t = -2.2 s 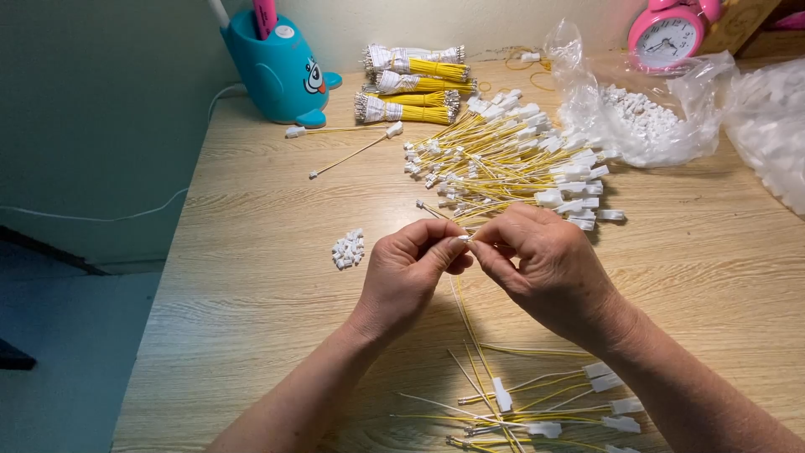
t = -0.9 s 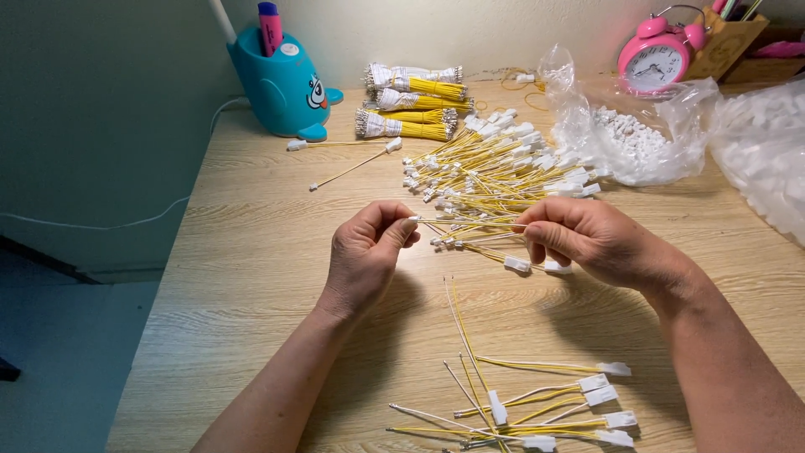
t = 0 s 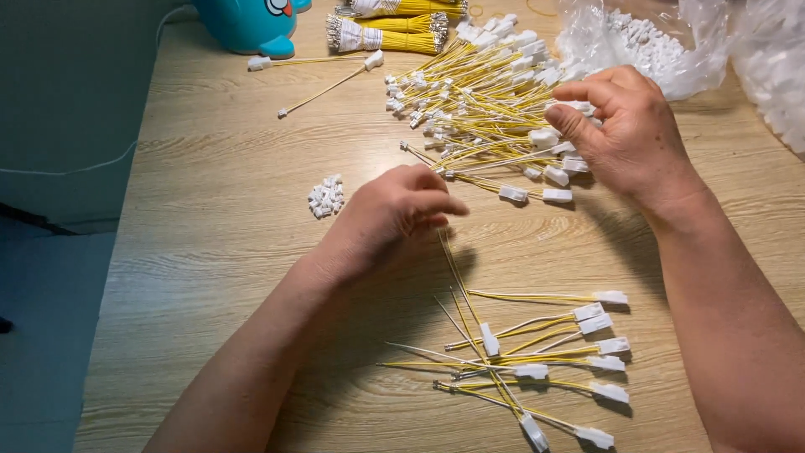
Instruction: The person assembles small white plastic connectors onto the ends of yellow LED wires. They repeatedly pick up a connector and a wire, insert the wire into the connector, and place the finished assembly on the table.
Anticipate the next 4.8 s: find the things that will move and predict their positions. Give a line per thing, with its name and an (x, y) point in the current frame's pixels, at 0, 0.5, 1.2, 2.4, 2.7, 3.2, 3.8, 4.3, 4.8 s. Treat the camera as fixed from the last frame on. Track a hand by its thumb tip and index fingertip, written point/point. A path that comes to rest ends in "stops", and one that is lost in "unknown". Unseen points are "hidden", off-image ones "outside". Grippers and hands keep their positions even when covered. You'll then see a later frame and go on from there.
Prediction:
yellow and white wire pair with white plug: (465, 293) (477, 283) (494, 169) (483, 157) (486, 154) (484, 177) (524, 173) (524, 178) (520, 192)
left hand: (447, 222)/(464, 212) (449, 239)/(446, 238) (407, 134)/(384, 98) (389, 131)/(389, 122) (389, 135)/(387, 127) (403, 148)/(398, 139) (451, 178)/(444, 158) (453, 180)/(455, 175) (332, 151)/(337, 146)
right hand: (550, 113)/(555, 93) (518, 144)/(515, 135) (483, 171)/(475, 187) (500, 176)/(496, 171) (522, 165)/(504, 158) (520, 183)/(500, 166) (467, 174)/(471, 186) (473, 187)/(472, 193) (473, 189)/(476, 199)

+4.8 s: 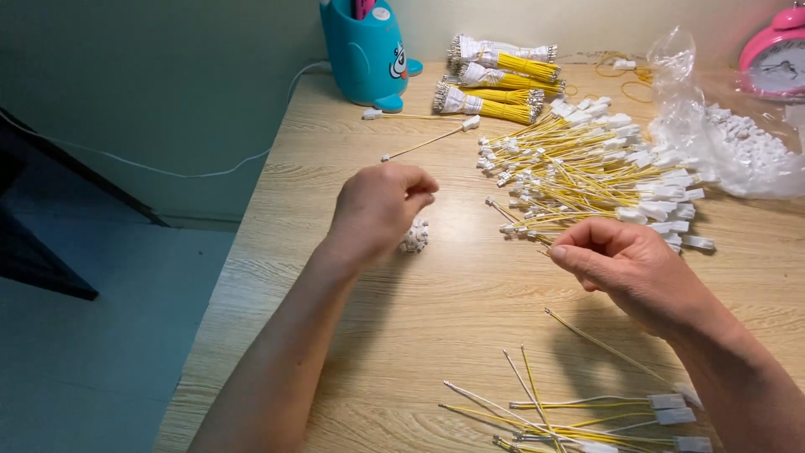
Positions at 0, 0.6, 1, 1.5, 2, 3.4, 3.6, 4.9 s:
small white plastic connector: hidden hidden hidden (528, 230) (536, 242) (537, 254) stops
left hand: (430, 196)/(434, 193) (429, 216)/(424, 226) (435, 218)/(435, 222) (521, 233)/(523, 226) (531, 243)/(536, 239) (533, 252)/(537, 252) (533, 252)/(538, 254) (535, 250)/(538, 246)

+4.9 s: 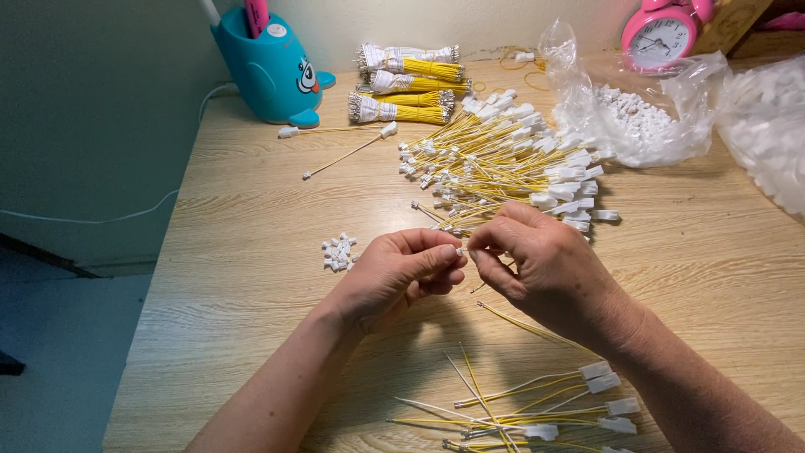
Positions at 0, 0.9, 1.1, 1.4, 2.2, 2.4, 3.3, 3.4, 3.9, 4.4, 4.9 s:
yellow and white wire pair with white plug: (526, 257) (520, 236) (518, 233) (517, 232) (519, 238) (521, 239) (526, 246) (527, 247) (537, 251) (528, 242) (502, 222)
small white plastic connector: (459, 252) (452, 240) (450, 239) (449, 239) (452, 241) (455, 243) (458, 251) (460, 253) (461, 252) (459, 246) (431, 225)
left hand: (455, 250)/(459, 245) (448, 240)/(451, 229) (445, 239)/(451, 230) (445, 241)/(453, 232) (447, 244)/(456, 234) (447, 245)/(458, 235) (454, 256)/(457, 239) (456, 258)/(458, 242) (458, 259)/(459, 248) (458, 251)/(457, 243) (430, 226)/(438, 215)
right hand: (475, 248)/(478, 256) (476, 239)/(466, 244) (468, 253)/(469, 260) (472, 249)/(471, 246) (481, 241)/(482, 250) (477, 241)/(482, 249) (475, 245)/(487, 257) (476, 248)/(484, 259) (467, 247)/(487, 260) (464, 248)/(479, 255) (509, 209)/(508, 215)

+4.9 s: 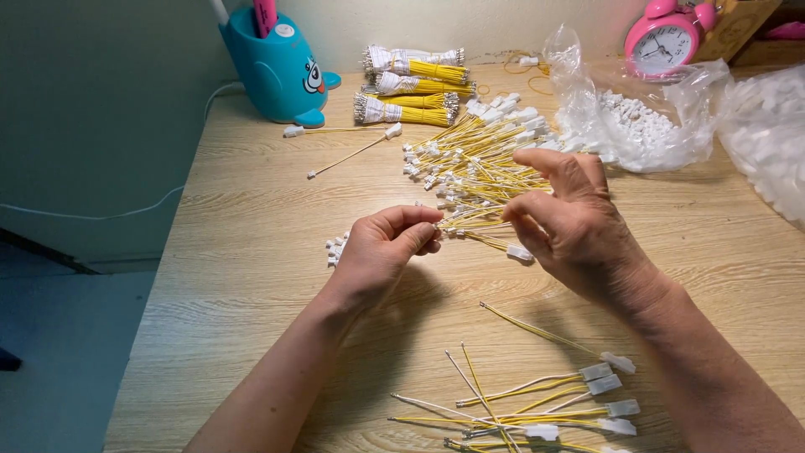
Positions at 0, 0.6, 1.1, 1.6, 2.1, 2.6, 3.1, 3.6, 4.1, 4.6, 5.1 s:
yellow and white wire pair with white plug: (555, 338) (555, 338) (555, 338) (555, 338) (558, 339) (516, 278) (498, 266) (480, 240) (469, 236) (462, 223) (449, 231)
left hand: (434, 226)/(442, 216) (423, 220)/(427, 212) (429, 225)/(421, 202) (436, 238)/(439, 224) (489, 308)/(489, 304) (444, 262)/(445, 264) (440, 245)/(438, 252) (405, 217)/(413, 214) (426, 212)/(429, 213) (441, 220)/(418, 205) (460, 226)/(464, 235)
right hand: (513, 210)/(512, 216) (537, 225)/(530, 219) (554, 209)/(546, 202) (537, 220)/(535, 220) (543, 195)/(548, 189) (488, 271)/(481, 267) (487, 264)/(494, 284) (521, 247)/(501, 243) (511, 248)/(490, 226) (508, 239)/(489, 209) (495, 249)/(479, 216)

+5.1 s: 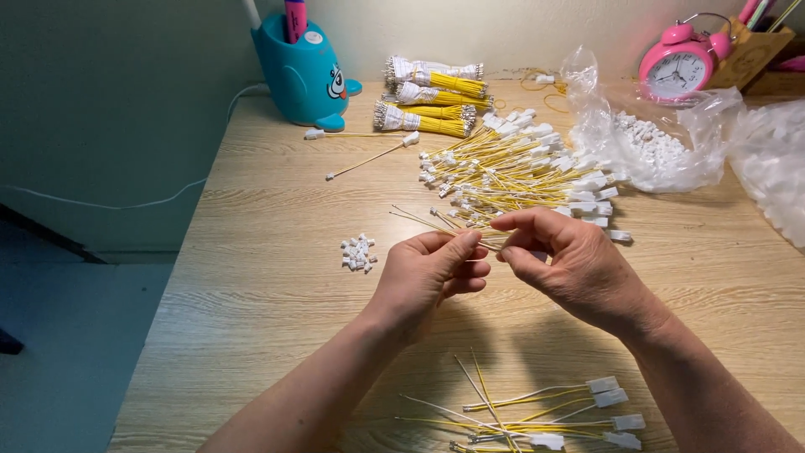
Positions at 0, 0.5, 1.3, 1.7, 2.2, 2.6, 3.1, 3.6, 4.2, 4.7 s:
yellow and white wire pair with white plug: (468, 235) (491, 231) (533, 256) (538, 254) (524, 257) (520, 271) (523, 273) (530, 274) (533, 274) (537, 274)
left hand: (477, 232)/(479, 242) (436, 212)/(439, 208) (470, 242)/(462, 221) (470, 239)/(465, 228) (459, 275)/(455, 254) (375, 237)/(373, 233) (378, 253)/(376, 255) (459, 258)/(465, 256) (458, 267)/(461, 262) (460, 274)/(463, 269)
right hand: (508, 256)/(494, 224) (527, 247)/(510, 218) (490, 252)/(484, 250) (484, 250)/(479, 249) (472, 258)/(471, 259) (466, 273)/(462, 272) (468, 275)/(462, 275) (472, 270)/(470, 272) (473, 273)/(475, 277) (481, 267)/(482, 273)

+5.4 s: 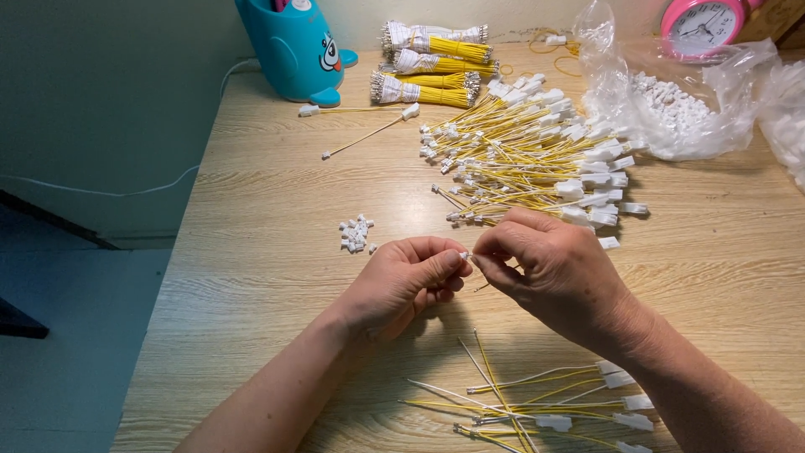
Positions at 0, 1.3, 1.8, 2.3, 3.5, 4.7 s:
yellow and white wire pair with white plug: (542, 252) (525, 249) (521, 243) (521, 239) (529, 242) (508, 221)
small white plastic connector: (464, 254) (454, 244) (447, 236) (447, 236) (458, 247) (431, 227)
left hand: (462, 253)/(468, 254) (448, 240)/(456, 246) (444, 238)/(450, 239) (444, 238)/(451, 240) (456, 249)/(460, 255) (428, 227)/(426, 234)
right hand: (480, 250)/(485, 262) (468, 253)/(470, 251) (461, 262)/(456, 256) (474, 247)/(476, 256) (479, 237)/(483, 257) (496, 230)/(497, 198)

